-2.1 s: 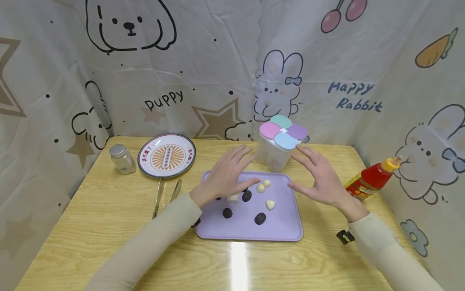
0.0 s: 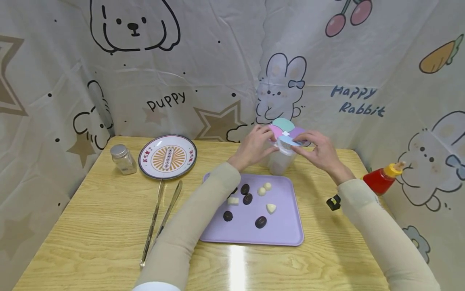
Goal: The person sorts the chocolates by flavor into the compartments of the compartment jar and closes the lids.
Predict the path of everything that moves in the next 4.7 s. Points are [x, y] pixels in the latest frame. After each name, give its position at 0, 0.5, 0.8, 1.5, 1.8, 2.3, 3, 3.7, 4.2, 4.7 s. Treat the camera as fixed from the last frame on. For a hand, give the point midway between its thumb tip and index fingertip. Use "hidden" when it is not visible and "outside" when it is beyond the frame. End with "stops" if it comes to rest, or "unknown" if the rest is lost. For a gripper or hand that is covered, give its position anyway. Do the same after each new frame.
light blue jar lid flap: [289, 141] [293, 137] [292, 131] stops
metal tongs: [158, 220] [158, 220] [158, 220] [158, 220] [158, 220] [158, 220] [160, 220] [161, 214] [163, 206] [181, 206]
left hand: [275, 146] [275, 146] [275, 146] [267, 151] [241, 163] [187, 180] [165, 210] [164, 214] [168, 203] [183, 206]
right hand: [291, 147] [296, 139] [297, 133] stops

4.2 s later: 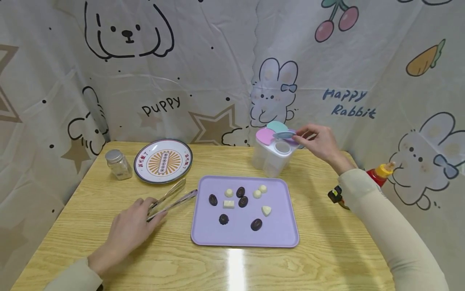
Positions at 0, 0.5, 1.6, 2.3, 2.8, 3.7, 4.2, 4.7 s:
metal tongs: [158, 210] [176, 210] [180, 208] [205, 181] [247, 152] [261, 142] [259, 142] [235, 156]
oval dark chocolate: [213, 200] [213, 200] [211, 197] [235, 174] [275, 150] [284, 143] [271, 168] [271, 168]
left hand: [164, 207] [179, 209] [183, 209] [205, 184] [243, 157] [258, 145] [256, 145] [234, 158]

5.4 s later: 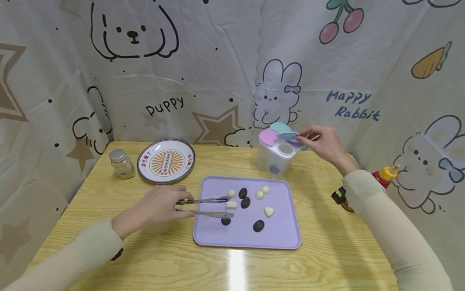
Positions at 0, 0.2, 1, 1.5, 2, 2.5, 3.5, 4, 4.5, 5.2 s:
metal tongs: [193, 207] [192, 214] [193, 220] [196, 221] [198, 220] [212, 192] [252, 149] [256, 146] [259, 145] [230, 171]
round ridged dark chocolate: [226, 221] [226, 221] [226, 220] [229, 220] [231, 219] [244, 191] [280, 146] [284, 144] [274, 172] [274, 172]
left hand: [194, 207] [192, 214] [192, 220] [197, 221] [198, 220] [211, 194] [250, 152] [254, 148] [255, 149] [228, 173]

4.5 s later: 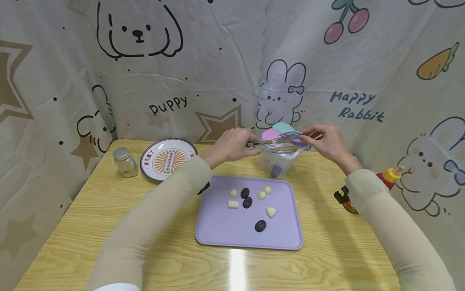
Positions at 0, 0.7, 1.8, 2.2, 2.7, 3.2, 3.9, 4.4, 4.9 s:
metal tongs: [262, 145] [233, 171] [229, 223] [231, 222] [234, 224] [235, 222] [236, 181] [254, 156] [261, 147]
oval dark chocolate: [260, 226] [260, 226] [260, 226] [263, 224] [265, 226] [264, 225] [267, 179] [283, 153] [288, 146]
left hand: [258, 149] [231, 173] [229, 222] [230, 223] [233, 223] [234, 223] [234, 183] [251, 159] [258, 151]

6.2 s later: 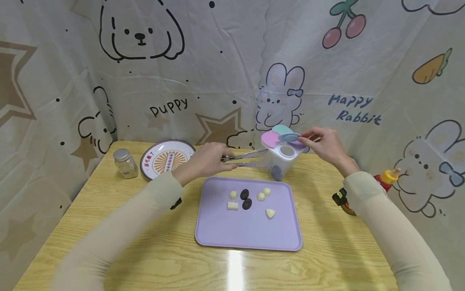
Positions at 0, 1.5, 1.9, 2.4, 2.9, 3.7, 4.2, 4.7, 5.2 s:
metal tongs: [236, 161] [220, 204] [222, 204] [223, 200] [228, 182] [253, 153] [259, 149] [258, 149] [243, 157]
oval dark chocolate: [247, 204] [249, 205] [251, 205] [253, 200] [259, 180] [282, 149] [286, 146] hidden hidden
left hand: [236, 163] [220, 205] [222, 205] [223, 201] [228, 184] [251, 154] [257, 152] [256, 151] [242, 159]

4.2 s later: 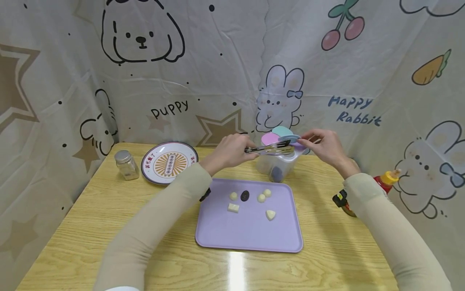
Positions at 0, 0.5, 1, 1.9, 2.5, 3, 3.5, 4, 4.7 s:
metal tongs: [259, 150] [258, 150] [243, 159] [218, 193] [220, 195] [222, 197] [221, 199] [224, 196] [247, 168]
oval dark chocolate: [245, 196] [245, 196] [245, 196] [245, 196] [247, 194] [248, 196] [248, 199] [252, 194] [277, 163]
left hand: [257, 153] [256, 153] [242, 160] [217, 194] [220, 196] [223, 198] [221, 202] [224, 197] [244, 170]

